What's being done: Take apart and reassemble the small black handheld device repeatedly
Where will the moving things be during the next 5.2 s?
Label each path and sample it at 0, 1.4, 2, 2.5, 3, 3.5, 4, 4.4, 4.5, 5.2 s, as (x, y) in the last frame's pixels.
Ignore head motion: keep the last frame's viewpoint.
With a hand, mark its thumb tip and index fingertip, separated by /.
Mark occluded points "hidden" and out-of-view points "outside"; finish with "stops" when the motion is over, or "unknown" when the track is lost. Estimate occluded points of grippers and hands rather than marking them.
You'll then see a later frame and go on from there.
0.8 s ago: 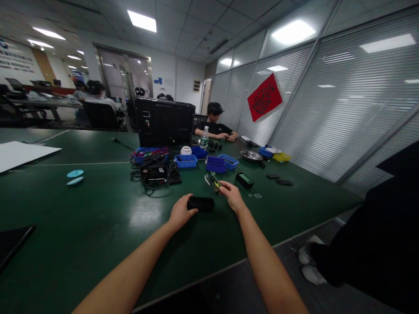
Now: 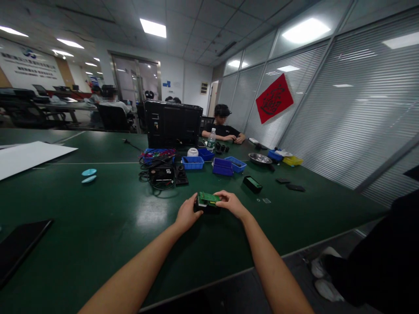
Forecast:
black handheld device casing: (207, 208) (214, 192) (213, 193) (205, 194) (208, 198) (194, 198) (190, 198) (158, 205) (154, 204) (75, 201)
left hand: (200, 212)/(197, 193) (198, 208)/(196, 193) (198, 208)/(196, 193) (198, 207)/(195, 192) (199, 206)/(194, 192) (199, 206)/(192, 190) (191, 207)/(183, 189) (160, 214)/(149, 197) (156, 214)/(144, 197) (85, 205)/(57, 200)
right hand: (216, 204)/(213, 196) (215, 199)/(217, 191) (214, 199)/(216, 187) (200, 208)/(202, 195) (217, 193)/(213, 191) (202, 203)/(197, 202) (216, 197)/(213, 196) (210, 197)/(207, 197) stops

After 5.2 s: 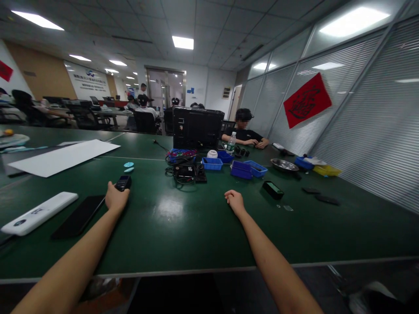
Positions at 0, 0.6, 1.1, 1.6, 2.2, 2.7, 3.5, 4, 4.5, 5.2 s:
black handheld device casing: (122, 184) (123, 184) (170, 191) (212, 192) (221, 190) (224, 193) (236, 190) (241, 191) (244, 187) (226, 193)
left hand: (128, 188)/(112, 182) (129, 185)/(117, 183) (172, 195)/(167, 188) (217, 195)/(208, 188) (214, 202)/(214, 191) stops
right hand: (230, 196)/(225, 195) (229, 197)/(225, 195) (229, 197)/(225, 196) (230, 197)/(224, 194) (221, 196)/(227, 189) (272, 188)/(282, 184) (233, 194)/(243, 188) (240, 195)/(248, 191) (244, 191)/(251, 189) (234, 191)/(231, 198)

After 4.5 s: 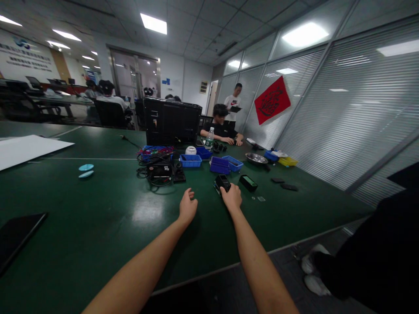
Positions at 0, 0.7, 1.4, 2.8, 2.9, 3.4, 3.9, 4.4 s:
black handheld device casing: (223, 183) (206, 191) (205, 194) (208, 199) stops
green circuit board with small display: (219, 189) (219, 189) (219, 189) (224, 188) (225, 188) (228, 187) (225, 187) (216, 187)
left hand: (194, 201)/(191, 189) (194, 200)/(192, 189) (201, 200)/(196, 187) (202, 202)/(201, 191) (202, 202)/(201, 190) (203, 202)/(200, 189) (206, 208)/(204, 193) (205, 207)/(202, 193)
right hand: (223, 187)/(229, 184) (213, 188)/(211, 195) (210, 191)/(211, 198) (230, 187)/(228, 189) (230, 186)/(230, 187) (229, 191)/(234, 187) (226, 193)/(229, 187) (224, 194)/(221, 187)

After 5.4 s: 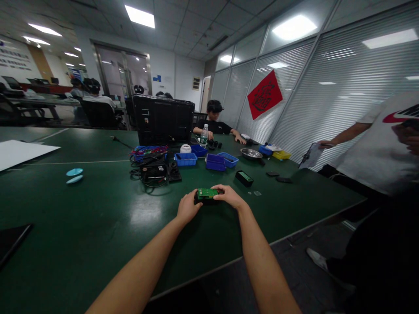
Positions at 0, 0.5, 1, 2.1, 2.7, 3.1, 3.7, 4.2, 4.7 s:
black handheld device casing: (207, 200) (207, 199) (207, 196) (202, 190) (208, 186) (204, 186) (201, 191) (189, 191) (178, 196)
green circuit board with small display: (208, 194) (207, 195) (207, 192) (202, 187) (205, 187) hidden hidden hidden hidden
left hand: (200, 204)/(198, 189) (200, 203)/(197, 190) (198, 201)/(196, 189) (204, 210)/(202, 194) (199, 204)/(201, 197) (188, 196)/(187, 188) (192, 194)/(189, 187) (190, 197)/(186, 185) (178, 206)/(173, 191)
right hand: (215, 198)/(211, 190) (213, 197)/(210, 189) (210, 198)/(210, 191) (204, 192)/(205, 188) (209, 193)/(214, 182) (203, 193)/(200, 184) (207, 188)/(205, 183) (198, 195)/(194, 192) (199, 195)/(195, 193)

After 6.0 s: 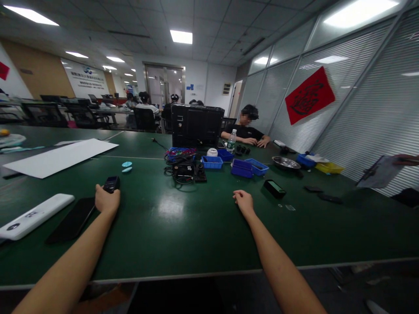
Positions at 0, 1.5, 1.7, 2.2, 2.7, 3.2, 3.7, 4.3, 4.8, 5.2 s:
black handheld device casing: (111, 185) (191, 193) (203, 194) (217, 194) (243, 189) (248, 180) (224, 192) (224, 193) (220, 203) (222, 204)
left hand: (118, 188)/(99, 185) (192, 200)/(186, 188) (207, 203)/(195, 188) (214, 214)/(212, 192) (210, 211)/(208, 192) (211, 209)/(209, 192) (211, 208)/(208, 191) (211, 208)/(209, 192) (215, 209)/(210, 189) (218, 206)/(213, 192)
right hand: (237, 195)/(233, 193) (225, 197)/(221, 196) (222, 198)/(218, 197) (214, 199)/(218, 189) (241, 193)/(249, 189) (246, 185)/(253, 180) (224, 197)/(228, 188) (226, 194)/(229, 190) (226, 196)/(227, 202) (246, 189)/(250, 192)

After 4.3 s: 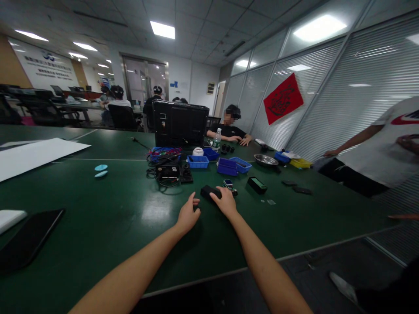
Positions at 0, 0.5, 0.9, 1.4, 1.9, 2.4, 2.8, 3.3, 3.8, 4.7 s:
black handheld device casing: (211, 193) (207, 204) (209, 205) (209, 204) (209, 205) (209, 205) (210, 206) (209, 208) (209, 206) (214, 192)
green circuit board with small display: (230, 186) (230, 186) (230, 187) (224, 190) (221, 191) (221, 192) (220, 184) (212, 197) (209, 201) (212, 195)
right hand: (213, 194)/(215, 189) (213, 196)/(214, 202) (232, 187)/(236, 190) (226, 192)/(231, 188) (224, 194)/(227, 191) (222, 197)/(225, 191) (226, 191)/(225, 184) (219, 202)/(216, 196) (216, 203)/(213, 195) (213, 200)/(219, 192)

